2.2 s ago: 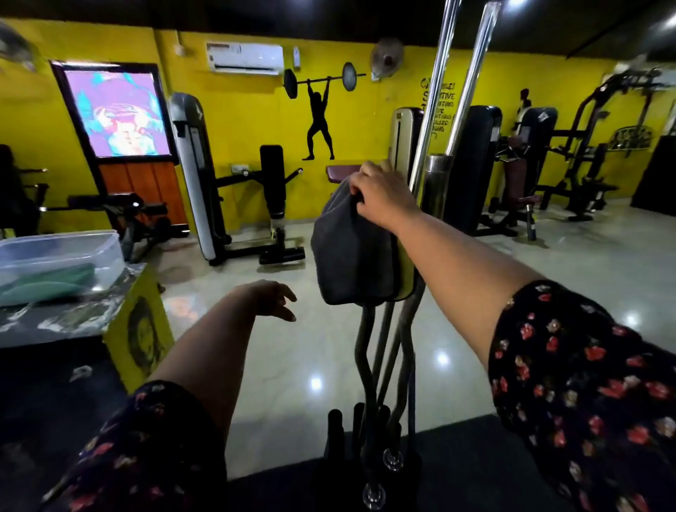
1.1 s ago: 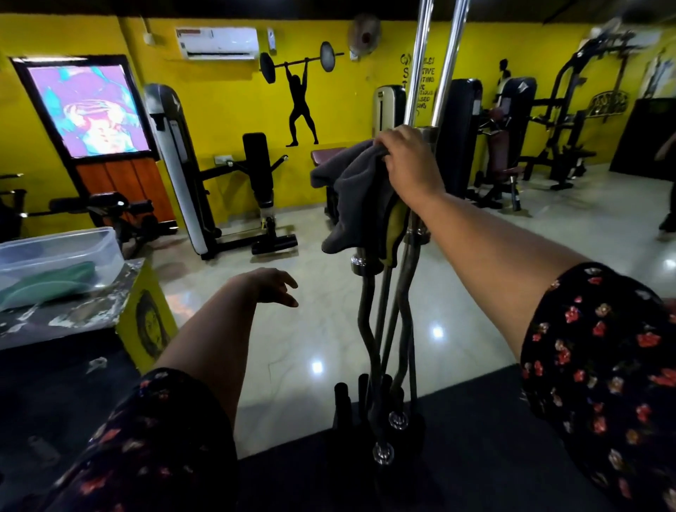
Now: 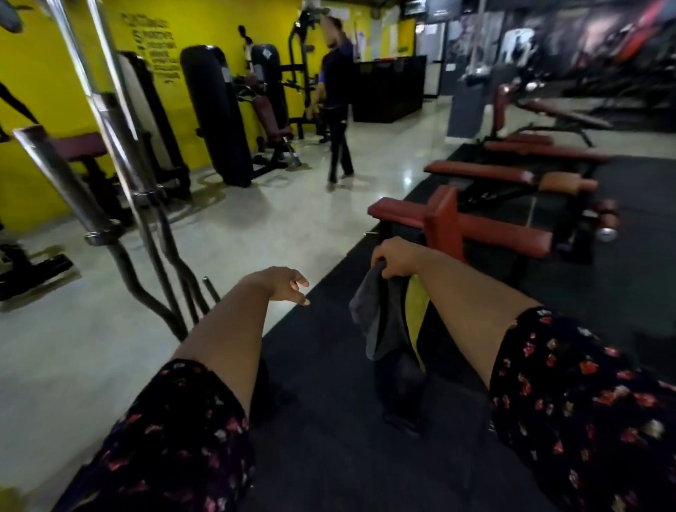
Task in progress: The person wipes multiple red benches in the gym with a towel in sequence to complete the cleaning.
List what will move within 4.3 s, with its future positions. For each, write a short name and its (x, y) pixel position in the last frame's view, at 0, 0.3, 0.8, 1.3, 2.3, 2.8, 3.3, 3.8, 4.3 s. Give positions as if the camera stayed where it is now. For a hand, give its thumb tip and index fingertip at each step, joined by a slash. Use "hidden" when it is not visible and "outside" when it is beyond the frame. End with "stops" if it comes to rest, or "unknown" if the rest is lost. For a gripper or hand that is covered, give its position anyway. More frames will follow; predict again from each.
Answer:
gray and yellow towel: (389, 311) (472, 337) (566, 342) (566, 299) (553, 241) (516, 228) (513, 219) (529, 217) (525, 225)
left hand: (308, 303)/(305, 285) (390, 314)/(388, 295) (478, 302)/(476, 287) (509, 276)/(509, 268) (508, 241)/(501, 232) (495, 233)/(483, 233) (500, 202)/(492, 212) (512, 202)/(507, 207) (531, 207)/(531, 197)
right hand: (389, 272)/(378, 269) (480, 297)/(468, 291) (576, 304)/(561, 293) (581, 270)/(572, 264) (557, 220)/(541, 220) (519, 210)/(508, 207) (520, 200)/(512, 195) (535, 201)/(528, 196) (538, 206)/(522, 197)

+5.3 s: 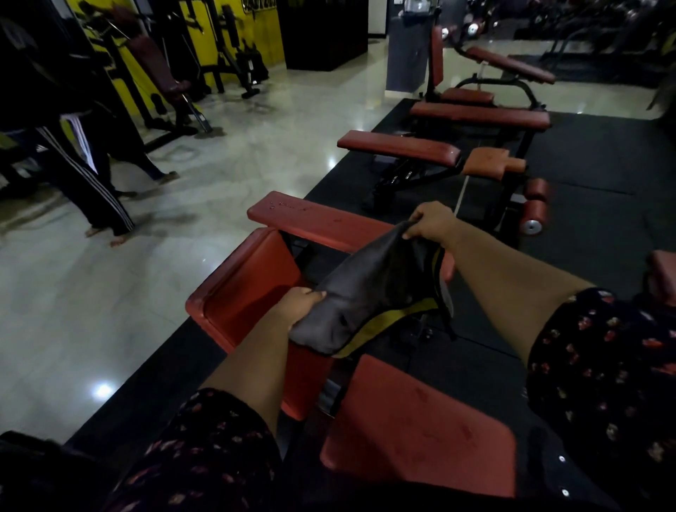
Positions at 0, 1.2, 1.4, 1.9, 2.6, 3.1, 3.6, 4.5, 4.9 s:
gray and yellow towel: (372, 290) (357, 289) (371, 287) (380, 306) (355, 296) (369, 295) (351, 267) (357, 269) (369, 296)
left hand: (326, 293)/(324, 301) (349, 258)/(349, 257) (349, 255)/(342, 240) (378, 273)/(372, 272) (365, 257)/(358, 248) (328, 269)/(326, 269) (329, 239)/(333, 246) (340, 212)/(362, 225) (374, 247)/(363, 245)
right hand: (404, 243)/(409, 231) (374, 276)/(370, 258) (388, 263)/(381, 251) (400, 251)/(392, 241) (380, 281)/(376, 259) (388, 261)/(386, 251) (375, 240)/(378, 224) (364, 252)/(362, 230) (374, 270)/(368, 253)

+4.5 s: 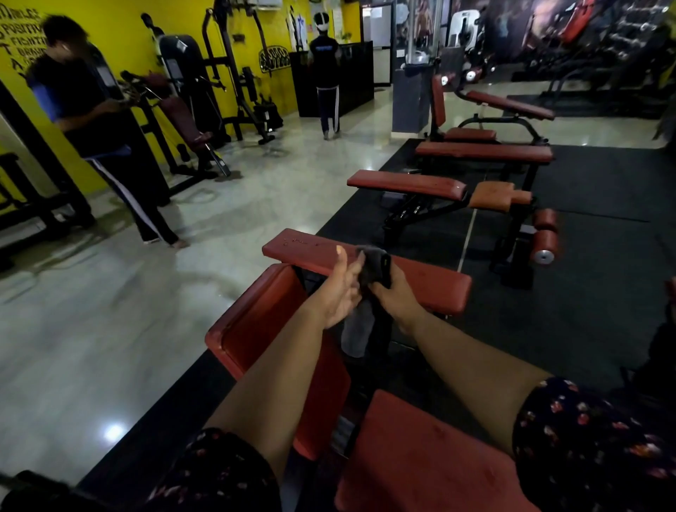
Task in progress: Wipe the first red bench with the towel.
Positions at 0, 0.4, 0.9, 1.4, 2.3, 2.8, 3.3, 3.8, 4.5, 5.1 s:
gray and yellow towel: (364, 301) (376, 328) (367, 330) (306, 323) (254, 295) (275, 264) (283, 261) (293, 281) (261, 327) (247, 370)
left hand: (346, 249)/(368, 260) (379, 280)/(370, 279) (349, 279)/(342, 282) (237, 331)/(214, 310) (231, 341)/(215, 318) (259, 315)/(246, 284) (253, 314)/(250, 287) (248, 310)/(252, 289) (228, 320)/(239, 307) (249, 317)/(261, 299)
right hand: (371, 285)/(368, 264) (380, 302)/(374, 286) (353, 319)/(351, 299) (301, 324)/(292, 288) (246, 316)/(208, 306) (284, 274)/(250, 267) (296, 273)/(263, 257) (294, 289)/(284, 253) (250, 337)/(254, 291) (241, 371)/(256, 326)

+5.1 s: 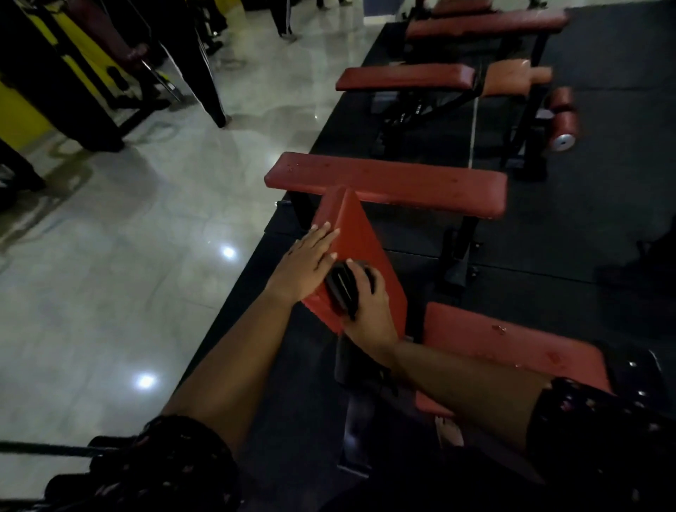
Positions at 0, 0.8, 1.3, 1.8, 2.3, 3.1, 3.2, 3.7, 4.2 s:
gray and yellow towel: (349, 311) (361, 261) (371, 217) (364, 263) (342, 342) (357, 331) (364, 324) (382, 253) (371, 314)
left hand: (332, 253)/(337, 230) (329, 257)/(332, 227) (341, 254)/(342, 234) (338, 248)/(335, 221) (332, 248)/(342, 227) (340, 257)/(348, 238) (340, 258)/(347, 239) (349, 255)/(354, 232) (355, 259)/(363, 232)
right hand: (340, 314)/(346, 262) (369, 270)/(347, 259) (375, 225)/(359, 196) (357, 254)/(360, 217) (336, 340)/(340, 286) (355, 319)/(358, 286) (363, 303)/(363, 271) (374, 235)/(369, 218) (362, 308)/(372, 269)

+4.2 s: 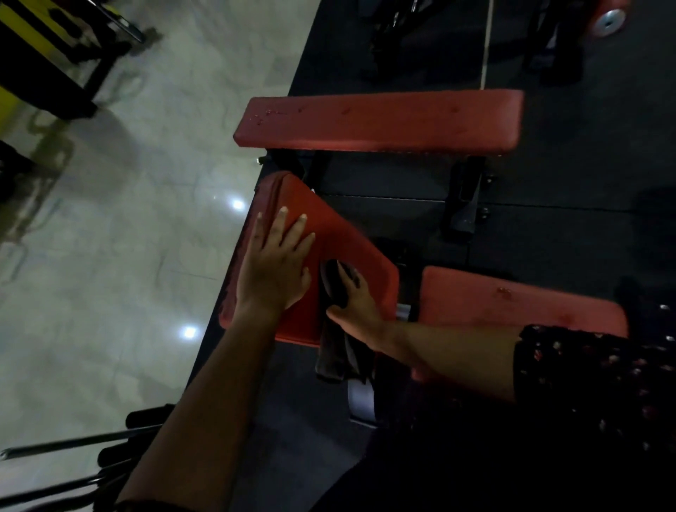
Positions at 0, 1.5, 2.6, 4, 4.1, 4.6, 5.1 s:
gray and yellow towel: (338, 322) (364, 269) (354, 394) (366, 373) (369, 383) (386, 312) (393, 305)
left hand: (306, 269)/(314, 232) (314, 286)/(319, 258) (345, 291)/(349, 260) (366, 297)/(367, 268) (365, 298)/(366, 268) (367, 299)/(369, 271) (371, 316)/(373, 286)
right hand: (327, 317)/(337, 266) (359, 248)/(355, 222) (359, 377)/(373, 350) (366, 369)/(376, 341) (367, 378)/(377, 351) (388, 304)/(393, 285) (397, 305)/(402, 283)

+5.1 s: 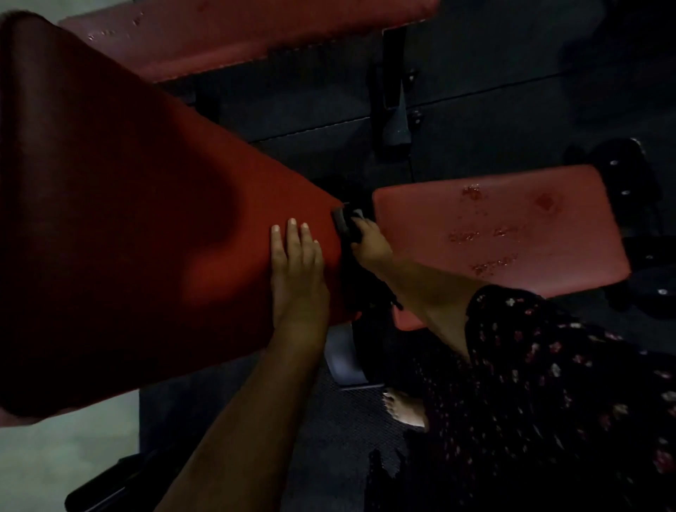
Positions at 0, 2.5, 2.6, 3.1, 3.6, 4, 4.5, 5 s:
gray and yellow towel: (351, 248) (210, 362) (196, 382) (213, 404) (246, 319) (152, 281) outside outside
left hand: (327, 272)/(316, 228) (58, 334)/outside (59, 342)/outside outside outside outside (29, 372)/outside (80, 241)/outside
right hand: (356, 247)/(353, 217) (200, 328)/(245, 310) (171, 356)/(242, 314) (220, 451)/(161, 426) (249, 379)/(214, 366) (166, 333)/(132, 389) outside (37, 61)/outside

